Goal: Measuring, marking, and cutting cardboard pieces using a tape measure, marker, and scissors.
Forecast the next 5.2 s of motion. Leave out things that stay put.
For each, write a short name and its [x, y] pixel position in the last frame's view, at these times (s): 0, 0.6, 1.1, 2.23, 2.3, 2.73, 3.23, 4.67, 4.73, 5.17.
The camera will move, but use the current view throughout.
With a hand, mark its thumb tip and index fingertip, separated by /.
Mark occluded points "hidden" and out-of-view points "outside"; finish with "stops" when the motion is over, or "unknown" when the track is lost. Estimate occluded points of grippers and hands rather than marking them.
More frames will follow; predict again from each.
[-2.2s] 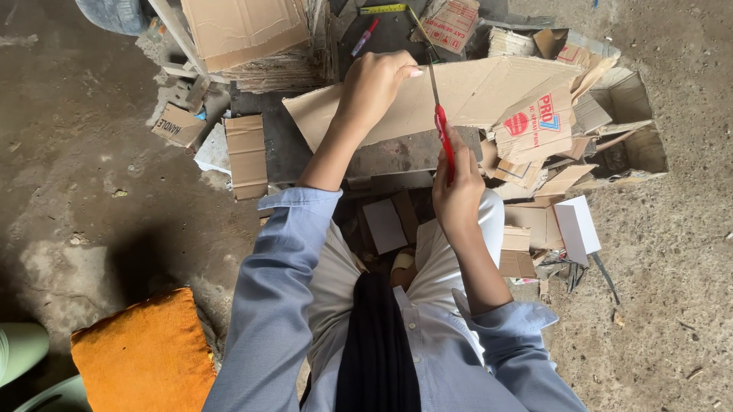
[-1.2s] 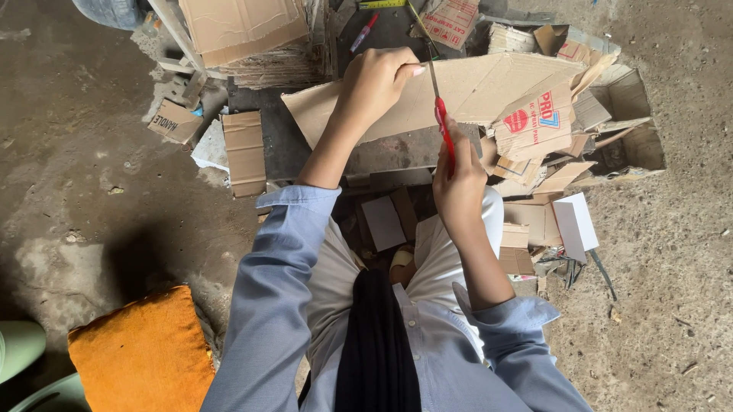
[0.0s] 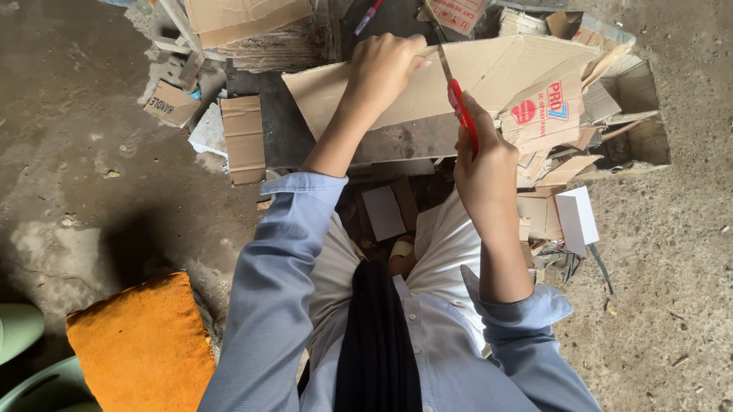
large brown cardboard sheet: [463, 76] [461, 71] [461, 69] [455, 72] [454, 71] [455, 67] hidden [448, 74] stops
red utility knife: [456, 96] [449, 81] [443, 81] [444, 90] [443, 88] [442, 83] [434, 103] [438, 107] [438, 103] [436, 99]
left hand: [426, 60]/[405, 62] [420, 58]/[408, 64] [400, 55]/[413, 55] [393, 65]/[415, 61] [390, 70]/[413, 63] [397, 65]/[409, 61] unknown
right hand: [469, 130]/[466, 92] [463, 110]/[452, 73] [457, 103]/[445, 68] [463, 113]/[446, 82] [460, 110]/[444, 76] [462, 104]/[440, 73] [448, 121]/[436, 95] [453, 129]/[448, 103] [454, 127]/[447, 101] [451, 120]/[440, 97]

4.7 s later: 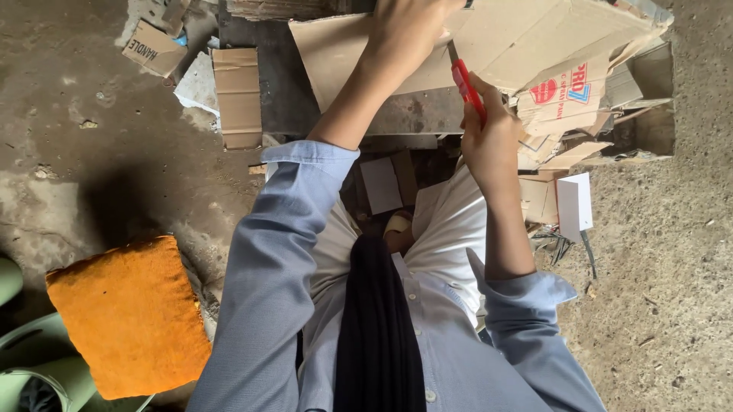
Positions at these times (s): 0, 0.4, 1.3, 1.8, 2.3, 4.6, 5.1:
large brown cardboard sheet: [475, 41] [478, 41] [477, 43] [479, 48] [473, 62] hidden hidden
red utility knife: [462, 78] [457, 72] [448, 83] [461, 68] [444, 106] [446, 69] [440, 92]
right hand: [475, 107]/[472, 76] [471, 98]/[462, 70] [457, 104]/[450, 75] [471, 86]/[467, 62] [446, 132]/[450, 105] [475, 92]/[451, 67] [449, 106]/[447, 86]

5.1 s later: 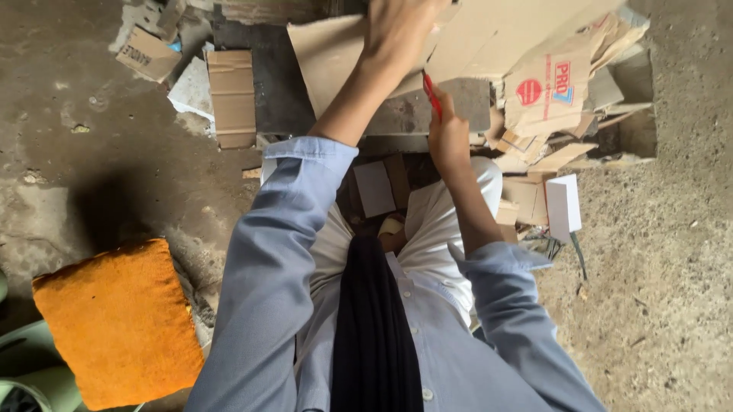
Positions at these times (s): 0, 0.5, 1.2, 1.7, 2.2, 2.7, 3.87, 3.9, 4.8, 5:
large brown cardboard sheet: hidden hidden outside [446, 37] [464, 33] [448, 43] outside outside outside outside
red utility knife: [431, 92] [423, 101] [439, 87] [441, 101] [486, 98] [437, 103] [467, 33] [470, 30] [466, 45] [484, 28]
right hand: [439, 105]/[437, 86] [428, 119]/[428, 98] [454, 112]/[445, 79] [458, 120]/[443, 105] [512, 108]/[483, 94] [446, 122]/[443, 120] [471, 58]/[476, 36] [472, 60]/[477, 39] [465, 68]/[469, 49] [479, 54]/[486, 37]

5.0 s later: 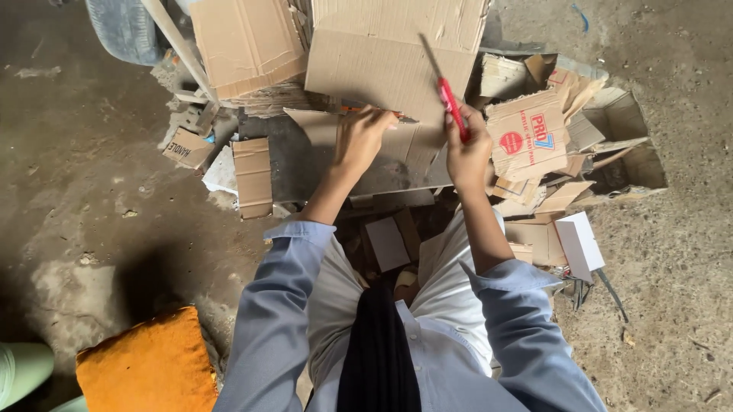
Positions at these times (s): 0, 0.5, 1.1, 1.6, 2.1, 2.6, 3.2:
large brown cardboard sheet: [389, 71] [389, 71] [388, 72] [383, 68] [379, 81] stops
red utility knife: [448, 94] [448, 85] [447, 88] [445, 82] [429, 145] [426, 146] [421, 125]
left hand: [388, 122]/[392, 125] [366, 111]/[372, 109] [383, 112]/[387, 108] [401, 121]/[400, 118] [399, 107]/[399, 107] [400, 105]/[398, 108] [405, 114]/[399, 108]
right hand: [447, 114]/[451, 101] [451, 105]/[455, 98] [449, 107]/[453, 98] [450, 105]/[456, 93] [438, 169]/[434, 143] [436, 171]/[429, 141] [438, 150]/[423, 119]

